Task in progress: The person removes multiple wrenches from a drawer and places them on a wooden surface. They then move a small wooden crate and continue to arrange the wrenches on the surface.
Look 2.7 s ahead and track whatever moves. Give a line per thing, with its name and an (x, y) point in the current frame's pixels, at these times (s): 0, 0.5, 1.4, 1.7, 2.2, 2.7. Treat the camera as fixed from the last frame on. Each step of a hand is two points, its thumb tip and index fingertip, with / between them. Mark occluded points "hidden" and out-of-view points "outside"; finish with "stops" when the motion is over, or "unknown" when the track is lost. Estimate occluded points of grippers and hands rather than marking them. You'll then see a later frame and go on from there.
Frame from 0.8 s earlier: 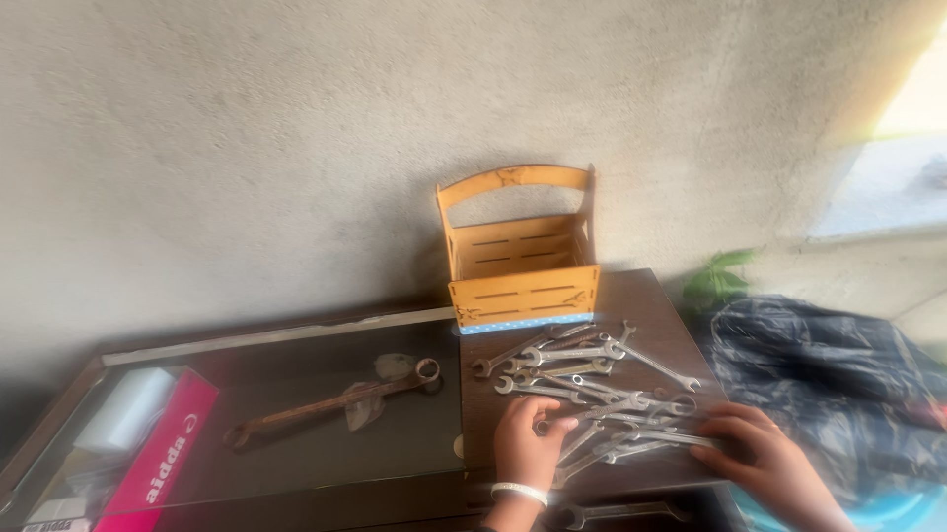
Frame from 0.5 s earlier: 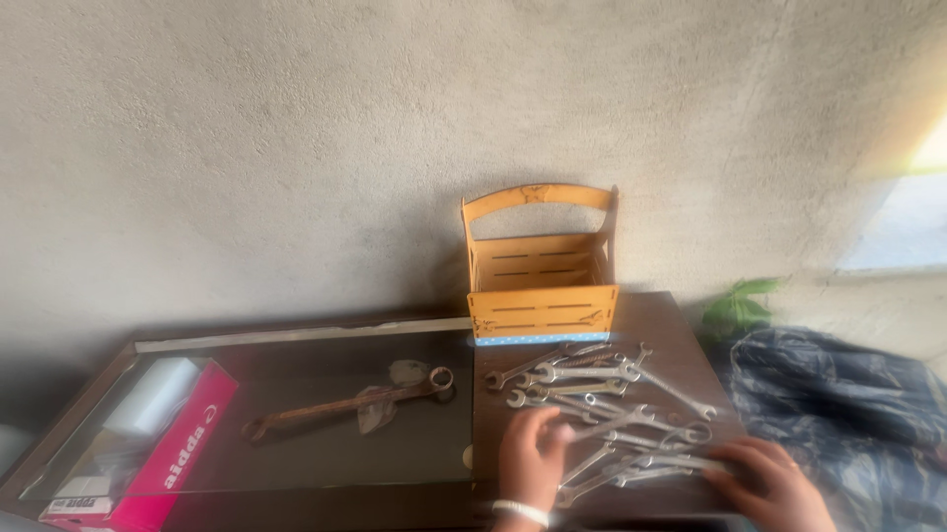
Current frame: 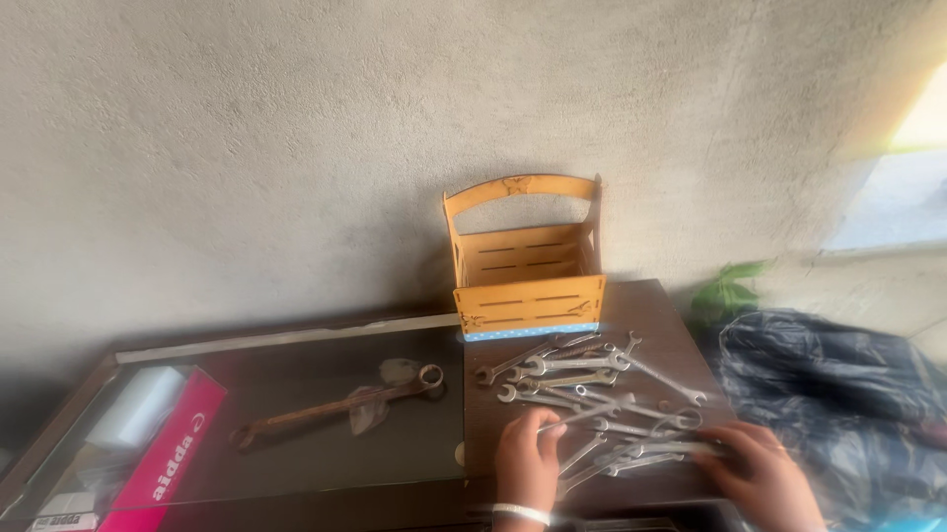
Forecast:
small silver wrench: (587, 414) (557, 377) (518, 368) (510, 367) (517, 368) (532, 370)
slim silver wrench: (663, 378) (663, 378) (644, 376) (653, 369) (597, 371) (535, 366)
left hand: (559, 426)/(551, 422) (541, 411)/(540, 420) (506, 404)/(505, 407) (500, 399)/(507, 394) (507, 401)/(523, 396) (522, 399)/(532, 391)
right hand: (696, 455)/(706, 430) (688, 419)/(719, 374) (678, 389)/(684, 384) (674, 387)/(678, 377) (644, 399)/(632, 389) (657, 357)/(639, 349)

